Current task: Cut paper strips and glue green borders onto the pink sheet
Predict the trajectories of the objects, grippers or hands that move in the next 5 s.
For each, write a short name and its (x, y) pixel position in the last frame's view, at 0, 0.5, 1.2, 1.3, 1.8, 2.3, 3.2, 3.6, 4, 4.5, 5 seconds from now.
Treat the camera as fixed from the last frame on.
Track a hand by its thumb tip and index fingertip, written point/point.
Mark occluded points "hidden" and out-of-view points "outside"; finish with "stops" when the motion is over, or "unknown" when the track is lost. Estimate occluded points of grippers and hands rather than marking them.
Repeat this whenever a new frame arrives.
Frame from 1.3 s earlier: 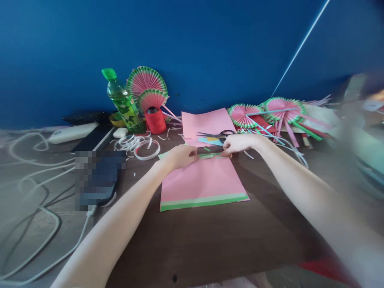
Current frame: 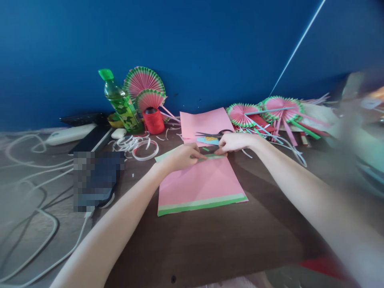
white tape roll: (145, 150) (145, 150) (145, 150) (145, 150) (147, 146) (173, 130) (185, 125) (180, 122) (180, 129) (186, 130) (189, 129)
left hand: (195, 159)/(207, 160) (194, 158)/(207, 160) (164, 142)/(165, 145) (155, 146)/(153, 148) (153, 150)/(153, 150) (174, 131)/(172, 130) (177, 124)/(177, 123) (175, 122)/(175, 120) (177, 123)/(181, 122) (190, 132)/(186, 123) (198, 135)/(193, 126)
right hand: (215, 156)/(227, 155) (215, 158)/(227, 155) (209, 146)/(221, 151) (209, 144)/(219, 150) (209, 141)/(213, 148) (203, 132)/(198, 131) (202, 143)/(191, 139) (206, 138)/(197, 132) (219, 134)/(212, 127) (205, 130)/(199, 127) (198, 133)/(197, 131)

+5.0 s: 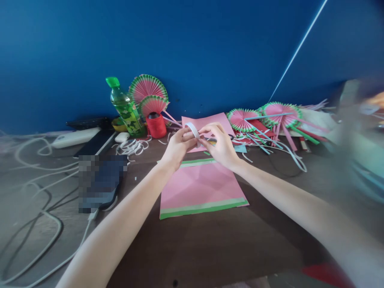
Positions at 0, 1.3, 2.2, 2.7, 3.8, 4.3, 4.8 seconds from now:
left hand: (200, 139)/(195, 130) (201, 139)/(197, 132) (202, 140)/(199, 134) (200, 140)/(199, 135) (199, 143)/(201, 137) stops
right hand: (199, 138)/(199, 135) (197, 139)/(200, 136) (198, 137)/(202, 138) (198, 137)/(202, 139) (201, 139)/(203, 144) (201, 138)/(201, 136) (200, 139)/(201, 142)

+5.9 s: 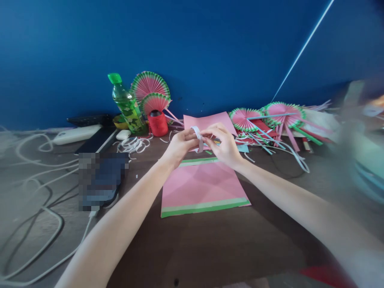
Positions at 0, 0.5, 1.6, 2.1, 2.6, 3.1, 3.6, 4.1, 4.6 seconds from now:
white tape roll: (196, 139) (193, 135) (193, 134) (194, 136) (191, 135) (193, 135) (192, 136) (192, 137) (189, 135)
left hand: (204, 142)/(204, 134) (201, 142)/(202, 132) (198, 140)/(202, 134) (202, 143)/(202, 134) (198, 139)/(198, 133) (200, 145)/(202, 134) (197, 141)/(197, 133) (198, 141)/(198, 132) (194, 137)/(196, 133)
right hand: (203, 138)/(200, 137) (203, 140)/(203, 144) (203, 142)/(202, 145) (203, 138)/(203, 140) (202, 143)/(199, 146) (203, 139)/(202, 141) (202, 142)/(199, 145) (206, 135)/(203, 137) (202, 141)/(199, 144)

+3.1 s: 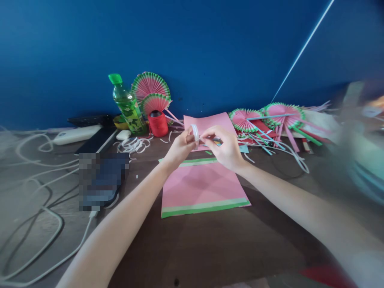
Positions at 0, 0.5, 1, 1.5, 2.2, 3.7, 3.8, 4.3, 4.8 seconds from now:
white tape roll: (194, 135) (192, 137) (192, 138) (190, 135) (189, 135) (186, 131) (183, 132) stops
left hand: (200, 145)/(202, 135) (197, 141)/(198, 133) (198, 141)/(199, 133) (194, 138)/(196, 134) (195, 139)/(196, 131) (186, 129)/(190, 122) (184, 128)/(188, 121) (181, 123)/(187, 118) (181, 117)/(187, 114)
right hand: (203, 139)/(202, 142) (203, 142)/(199, 145) (206, 135)/(204, 137) (202, 142)/(200, 145) (202, 142)/(199, 144) (201, 99)/(204, 103) (200, 99)/(204, 104) (204, 98)/(207, 102) (208, 95)/(211, 99)

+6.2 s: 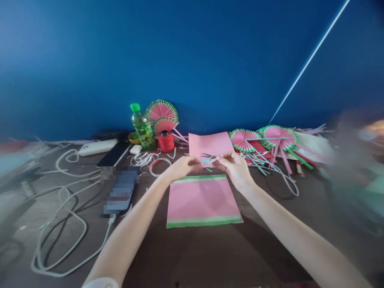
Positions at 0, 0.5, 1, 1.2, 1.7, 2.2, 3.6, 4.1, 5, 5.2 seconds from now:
piece of white tape: (209, 162) (212, 168) (216, 175) stops
left hand: (203, 167)/(202, 170) (203, 171)/(199, 175) (206, 173)/(205, 178) (207, 174)/(205, 179) stops
right hand: (217, 157)/(222, 158) (228, 152)/(229, 158) (225, 159)/(225, 164) (225, 159)/(225, 164) (225, 160)/(226, 165) (225, 160)/(226, 164) (223, 159)/(225, 164) (222, 173)/(228, 170) (222, 177)/(227, 173) (222, 178)/(227, 173)

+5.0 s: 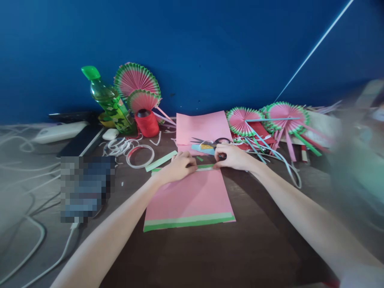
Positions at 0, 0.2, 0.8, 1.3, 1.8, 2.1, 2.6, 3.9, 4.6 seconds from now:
left hand: (197, 167)/(195, 171) (197, 167)/(195, 171) (197, 167)/(195, 171) (196, 167)/(195, 172) (196, 167)/(195, 171) (196, 168)/(195, 172) (195, 168)/(194, 172) (195, 168)/(187, 170) (189, 168)/(187, 171)
right hand: (213, 167)/(219, 163) (213, 168)/(219, 163) (212, 164)/(219, 162) (208, 167)/(215, 165) (206, 167)/(215, 164) stops

